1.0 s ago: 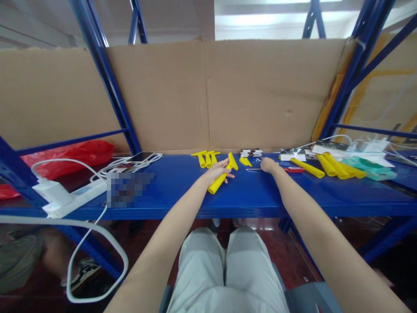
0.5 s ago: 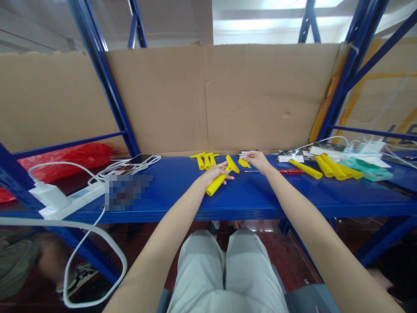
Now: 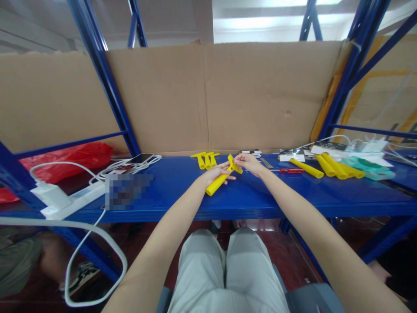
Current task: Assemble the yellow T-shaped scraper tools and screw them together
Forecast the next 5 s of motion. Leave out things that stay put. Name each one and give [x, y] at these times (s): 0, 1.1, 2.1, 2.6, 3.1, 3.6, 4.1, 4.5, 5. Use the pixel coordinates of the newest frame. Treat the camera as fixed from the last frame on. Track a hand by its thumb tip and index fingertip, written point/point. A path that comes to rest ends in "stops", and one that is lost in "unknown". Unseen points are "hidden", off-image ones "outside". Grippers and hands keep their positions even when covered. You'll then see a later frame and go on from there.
left hand: [231, 172]/[232, 159] [232, 172]/[232, 157] [231, 174]/[232, 160] [231, 174]/[233, 158] [231, 174]/[234, 158] [232, 175]/[235, 158] [231, 172]/[234, 154] [230, 167]/[230, 152] [227, 169]/[224, 153]
right hand: [231, 162]/[234, 161] [230, 158]/[234, 160] [231, 161]/[235, 163] [231, 162]/[235, 162] [230, 162]/[233, 162] [231, 162]/[234, 162] [231, 158]/[234, 164] [233, 157]/[237, 161] [269, 158]/[268, 159]

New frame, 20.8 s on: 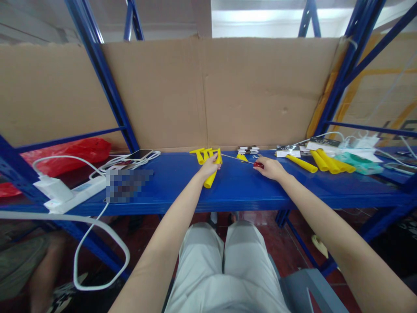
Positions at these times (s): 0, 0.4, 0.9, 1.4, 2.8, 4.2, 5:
yellow T-shaped scraper: [214, 171] [214, 172] [214, 171] hidden [216, 169] [219, 167] [222, 167]
red-handled screwdriver: [256, 163] [257, 165] [257, 164] [263, 164] [265, 166] stops
right hand: [254, 166]/[255, 165] [255, 166]/[254, 166] [256, 166]/[255, 165] [264, 165]/[261, 164] [266, 163]/[262, 159] [254, 150]/[258, 147] [254, 144]/[259, 141]

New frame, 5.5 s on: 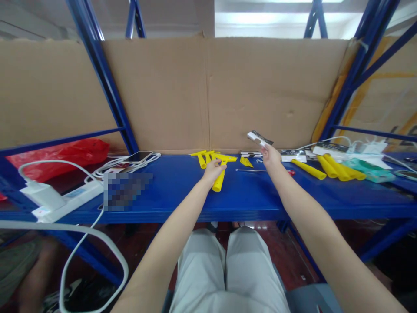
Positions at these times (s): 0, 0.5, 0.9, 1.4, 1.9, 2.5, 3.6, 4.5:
yellow T-shaped scraper: [221, 172] [213, 169] [207, 167] [211, 162] [224, 165] [239, 170] [244, 173] [242, 177]
black and white cardboard sleeve: [260, 139] [241, 145] [233, 158] [230, 161] [227, 162] [229, 160] [231, 159] [226, 168]
right hand: [263, 144]/[264, 143] [248, 151]/[252, 150] [241, 157]/[243, 157] [238, 160]/[240, 160] [236, 161]/[238, 162] [240, 159]/[242, 158] [237, 167]/[234, 159] [235, 172]/[237, 162]

